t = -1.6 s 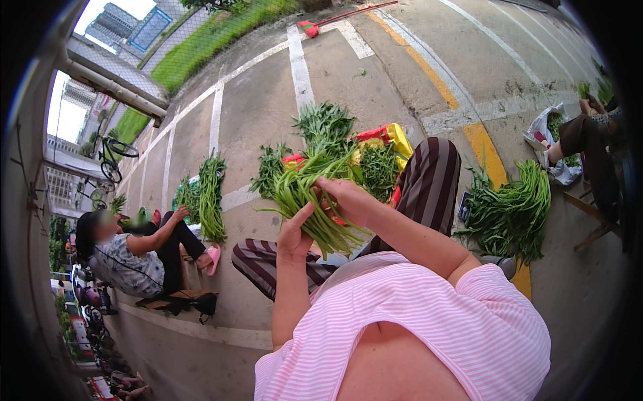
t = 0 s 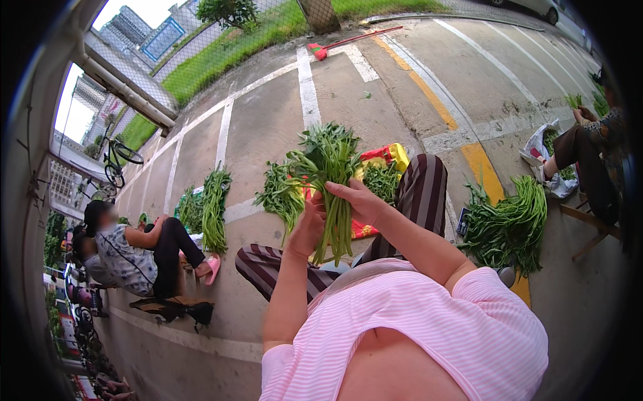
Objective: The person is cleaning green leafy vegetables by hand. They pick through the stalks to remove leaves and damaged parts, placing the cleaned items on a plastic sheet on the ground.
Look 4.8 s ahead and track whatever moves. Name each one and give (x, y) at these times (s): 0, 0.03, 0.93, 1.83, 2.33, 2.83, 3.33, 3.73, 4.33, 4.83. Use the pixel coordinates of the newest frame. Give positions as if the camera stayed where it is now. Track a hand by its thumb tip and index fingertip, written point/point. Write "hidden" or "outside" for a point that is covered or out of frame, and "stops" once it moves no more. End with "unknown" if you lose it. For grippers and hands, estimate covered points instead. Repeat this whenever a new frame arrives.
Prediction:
bunch of water spinach: (335, 185) (335, 186) (271, 194) (258, 210) (251, 219) (251, 219) (259, 217) stops
left hand: (305, 202)/(328, 197) (309, 205)/(334, 199) (295, 200)/(295, 199) (273, 216)/(273, 213) (269, 221)/(268, 218) (269, 219)/(267, 215) (275, 218)/(275, 214) stops
right hand: (329, 184)/(319, 191) (327, 184)/(318, 189) (325, 258)/(322, 260) (309, 286)/(308, 287) (328, 282)/(316, 283) (328, 288)/(320, 291) (321, 286)/(321, 286) (319, 287)/(322, 286) (342, 270)/(339, 271) (328, 287)/(325, 290)

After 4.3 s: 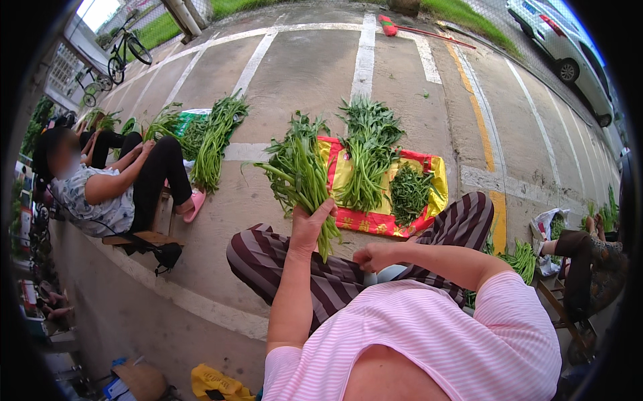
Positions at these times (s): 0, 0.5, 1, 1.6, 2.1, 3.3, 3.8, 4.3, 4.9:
bunch of water spinach: (305, 186) (305, 188) (313, 190) (321, 187) (326, 182) (312, 189) (321, 185) (329, 184) (320, 193)
left hand: (332, 200)/(330, 190) (331, 199)/(329, 189) (338, 203)/(337, 191) (346, 205)/(343, 196) (345, 203)/(339, 196) (338, 196)/(335, 185) (345, 197)/(343, 187) (354, 199)/(353, 194) (347, 203)/(345, 192)
right hand: (364, 272)/(357, 271) (335, 280)/(328, 281) (355, 287)/(349, 289) (338, 279)/(330, 278) (331, 277)/(326, 275) (341, 279)/(328, 275) (338, 279)/(329, 275) (335, 279)/(323, 273) (352, 284)/(341, 284)

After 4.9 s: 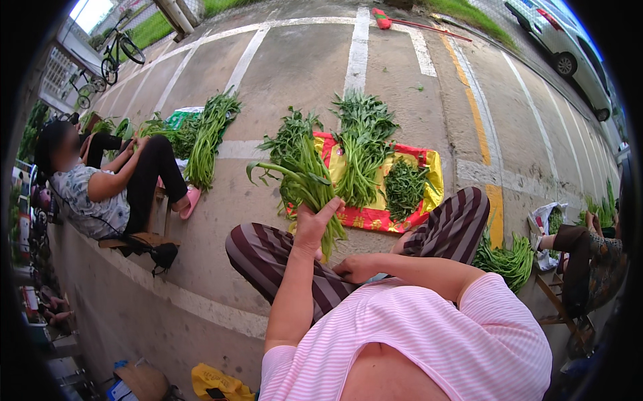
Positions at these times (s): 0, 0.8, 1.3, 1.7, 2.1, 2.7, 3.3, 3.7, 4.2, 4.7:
bunch of water spinach: (309, 190) (326, 185) (352, 195) (359, 195) (371, 194) (367, 184) (362, 188) (360, 187) (361, 187) (373, 192)
left hand: (337, 200)/(335, 188) (349, 201)/(345, 195) (375, 214)/(370, 202) (377, 219)/(373, 211) (387, 219)/(384, 212) (385, 207)/(374, 200) (382, 213)/(367, 201) (384, 210)/(375, 198) (380, 209)/(372, 197) (389, 214)/(380, 204)
right hand: (345, 281)/(334, 281) (369, 200)/(368, 192) (380, 201)/(378, 194) (405, 187)/(403, 183) (416, 166)/(414, 164) (443, 152)/(446, 147) (390, 196)/(391, 189) (398, 194)/(392, 192) (398, 210)/(400, 203) (418, 177)/(414, 179)

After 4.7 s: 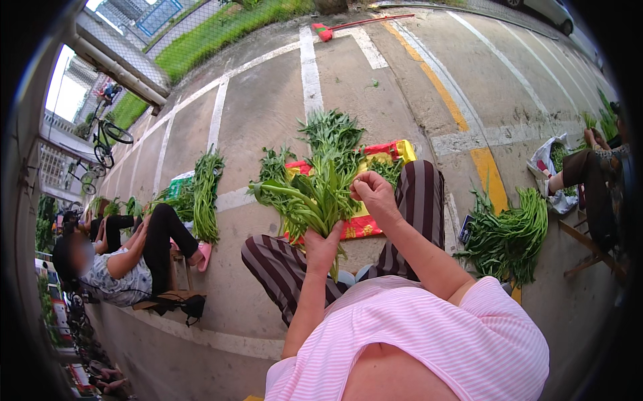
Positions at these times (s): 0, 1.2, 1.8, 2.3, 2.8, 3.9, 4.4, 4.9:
bunch of water spinach: (320, 208) (318, 213) (318, 214) (312, 208) (302, 212) (302, 202) (312, 197) (320, 195)
left hand: (340, 222)/(332, 215) (341, 229)/(331, 221) (341, 225)/(336, 216) (333, 224)/(325, 214) (325, 225)/(318, 220) (302, 214)/(318, 201) (317, 208)/(323, 194) (336, 205)/(336, 196)
right hand: (355, 180)/(353, 183) (333, 198)/(335, 194) (345, 184)/(341, 185) (351, 177)/(345, 173) (353, 176)/(350, 175) (371, 131)/(368, 132) (354, 160)/(346, 162) (334, 181)/(331, 171)

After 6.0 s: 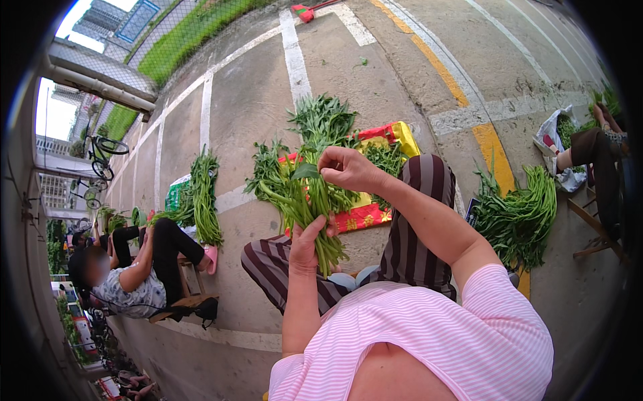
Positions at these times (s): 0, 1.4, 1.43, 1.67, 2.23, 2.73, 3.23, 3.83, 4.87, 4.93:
right hand: (324, 174)/(323, 171) (333, 166)/(323, 159) (334, 165)/(324, 159) (334, 161)/(324, 153) (324, 178)/(316, 169) (326, 171)/(325, 166) (319, 182)/(315, 171) (349, 135)/(355, 121) (324, 190)/(322, 183) (324, 190)/(322, 184)

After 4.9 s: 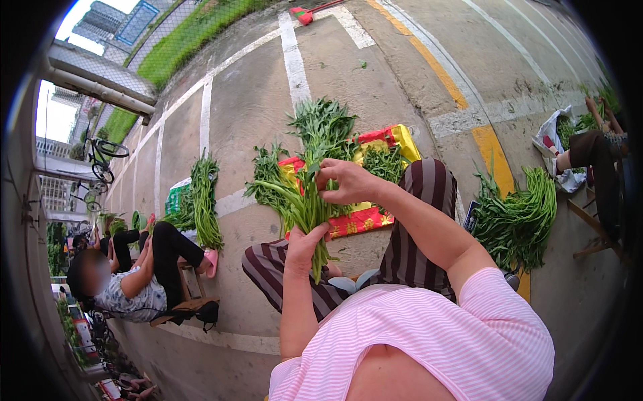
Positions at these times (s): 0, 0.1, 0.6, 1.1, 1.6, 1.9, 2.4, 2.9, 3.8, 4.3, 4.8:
bunch of water spinach: (306, 209) (306, 209) (290, 206) (285, 205) (286, 202) (290, 200) (272, 192) (252, 180) (246, 177) (263, 180) (231, 192)
left hand: (326, 224)/(325, 218) (325, 222)/(324, 216) (310, 217)/(309, 213) (300, 214)/(300, 209) (301, 215)/(300, 206) (306, 213)/(305, 203) (286, 214)/(287, 200) (262, 204)/(267, 177) (254, 208)/(262, 177) (271, 219)/(282, 184) (239, 215)/(245, 189)
right hand: (324, 196)/(322, 188) (324, 196)/(322, 189) (331, 193)/(328, 192) (333, 186)/(327, 185) (331, 172)/(330, 170) (333, 157)/(332, 159) (347, 148)/(350, 145) (329, 177)/(321, 176) (310, 196)/(303, 199) (296, 178)/(291, 169) (303, 177)/(298, 181)

